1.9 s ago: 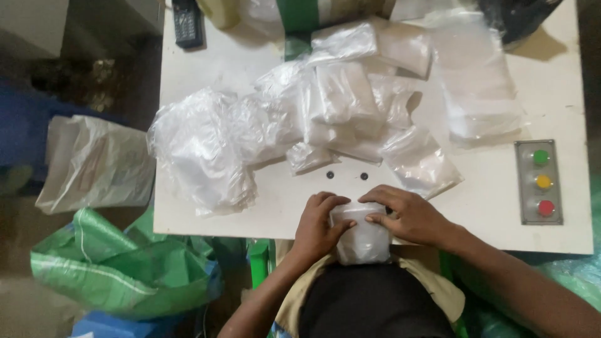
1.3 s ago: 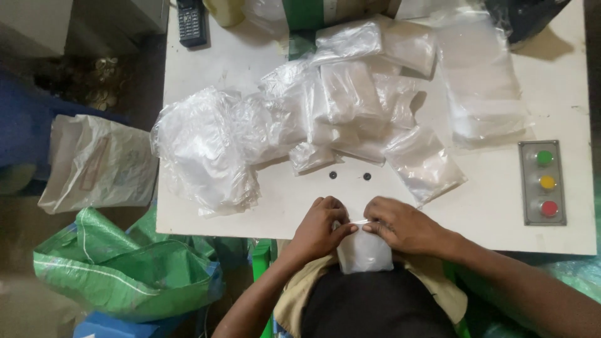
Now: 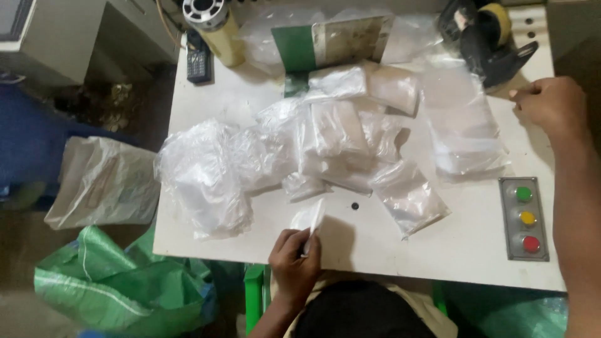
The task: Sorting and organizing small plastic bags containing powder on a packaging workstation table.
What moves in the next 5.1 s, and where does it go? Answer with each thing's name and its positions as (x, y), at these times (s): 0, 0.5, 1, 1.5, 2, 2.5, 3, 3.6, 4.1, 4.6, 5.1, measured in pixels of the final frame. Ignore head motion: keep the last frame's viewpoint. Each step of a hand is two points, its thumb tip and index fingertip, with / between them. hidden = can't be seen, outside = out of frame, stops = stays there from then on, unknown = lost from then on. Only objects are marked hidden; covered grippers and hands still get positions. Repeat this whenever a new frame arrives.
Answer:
packet of folded clear plastic bags: (308, 223) (340, 234) (365, 147) (340, 131) stops
stack of clear plastic bags: (460, 122) (460, 122) (460, 122) (449, 118) (457, 115) (409, 247) (342, 253) (337, 228) (343, 239) (355, 246) (369, 252)
left hand: (312, 233)/(311, 233) (356, 240)/(353, 242) (311, 219)/(312, 211) (322, 231)/(324, 228) (323, 233)/(324, 228) (351, 271)/(366, 234) (334, 250)/(340, 251) (320, 230)/(316, 209) (338, 242)/(330, 229) (296, 233)/(294, 225) (283, 235)/(282, 231)
right hand: (509, 98)/(519, 97) (358, 230)/(367, 242) (367, 168)/(376, 142) (452, 111)/(481, 89) (449, 118)/(472, 112) (407, 239)/(405, 228) (351, 265)/(344, 257) (347, 267)/(325, 241) (337, 259)/(343, 243) (363, 258)/(344, 240) (373, 260)/(358, 246)

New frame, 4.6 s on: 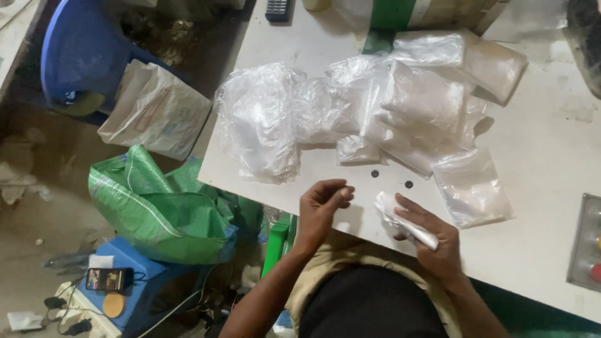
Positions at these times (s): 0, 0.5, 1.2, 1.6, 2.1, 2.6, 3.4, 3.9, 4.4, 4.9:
stack of clear plastic bags: (404, 221) (415, 231) (440, 254) (448, 249) (482, 250) (428, 240) (430, 224) (454, 223) (456, 234) (406, 215)
single clear wrapper bag: hidden hidden hidden hidden hidden (260, 127) (381, 220) (372, 210) (397, 215) (402, 198)
left hand: (348, 192)/(346, 184) (335, 189)/(334, 186) (392, 217)/(392, 212) (405, 222)/(402, 217) (359, 197)/(357, 192) (258, 142)/(256, 143) (364, 185)/(395, 205) (365, 204)/(357, 202) (378, 209)/(376, 218) (385, 209)/(399, 198)
right hand: (409, 234)/(396, 211) (417, 240)/(405, 222) (440, 265)/(437, 240) (449, 258)/(444, 232) (489, 262)/(477, 235) (443, 256)/(421, 226) (453, 247)/(426, 218) (454, 229)/(453, 211) (465, 244)/(467, 232) (419, 219)/(403, 195)

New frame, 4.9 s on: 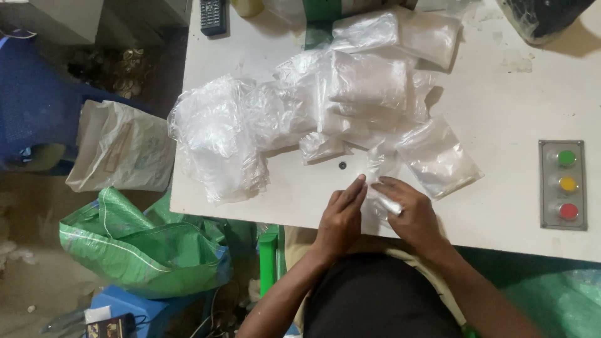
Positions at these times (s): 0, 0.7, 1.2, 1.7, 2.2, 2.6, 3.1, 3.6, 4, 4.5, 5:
stack of clear plastic bags: (382, 199) (359, 183) (363, 194) (371, 203) (383, 179) (339, 120) (325, 116) stops
packet of folded clear plastic bags: (439, 158) (439, 158) (439, 158) (439, 158) (439, 158) (439, 158) (439, 158) (439, 158) (439, 158) (428, 160) (455, 45)
single clear wrapper bag: (377, 183) (350, 176) (363, 193) (372, 199) (383, 177) (339, 120) (325, 116) stops
stack of clear plastic bags: outside outside outside outside outside outside outside outside outside (229, 168) (365, 221)
stack of clear plastic bags: outside outside outside outside outside outside outside outside (478, 12) (511, 88) (511, 88)
left hand: (357, 199)/(367, 186) (371, 226)/(378, 226) (392, 235)/(394, 215) (404, 226)/(402, 223) (362, 203)/(357, 195) (298, 147)/(313, 112) outside/(270, 8) outside (258, 2)/outside (235, 164)/(189, 131) (341, 216)/(335, 199)
right hand: (392, 202)/(371, 182) (385, 193)/(383, 177) (397, 194)/(386, 203) (430, 213)/(419, 183) (387, 196)/(387, 182) (399, 141)/(396, 124) outside (427, 2)/outside (489, 62)/(499, 23) (434, 163)/(463, 126) (473, 62)/(477, 42)

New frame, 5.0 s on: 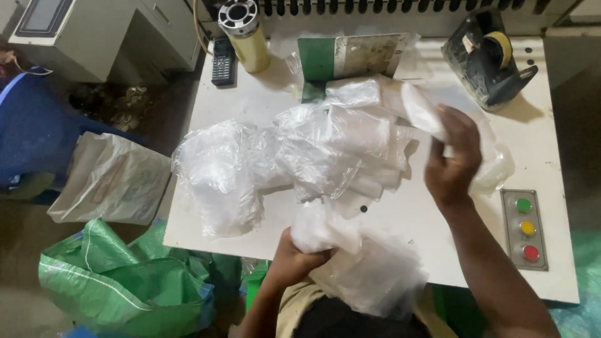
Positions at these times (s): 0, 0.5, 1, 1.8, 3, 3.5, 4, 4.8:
packet of folded clear plastic bags: (424, 113) (374, 114) stops
stack of clear plastic bags: (355, 258) (390, 250) (448, 176) (400, 229) (424, 243) (512, 234) (423, 250) (427, 254)
single clear wrapper bag: hidden hidden hidden hidden (223, 183) (389, 237) (389, 231) (396, 239)
left hand: (333, 252)/(327, 237) (365, 191)/(379, 204) (414, 209)/(413, 185) (388, 216)/(379, 199) (221, 200)/(220, 202) (368, 220)/(378, 229) (369, 226)/(369, 228) (383, 231)/(379, 245)
right hand: (438, 126)/(440, 112) (393, 236)/(391, 221) (443, 202)/(438, 203) (393, 270)/(395, 234) (423, 245)/(428, 232) (520, 247)/(537, 240) (445, 282)/(422, 246) (437, 253)/(437, 242)

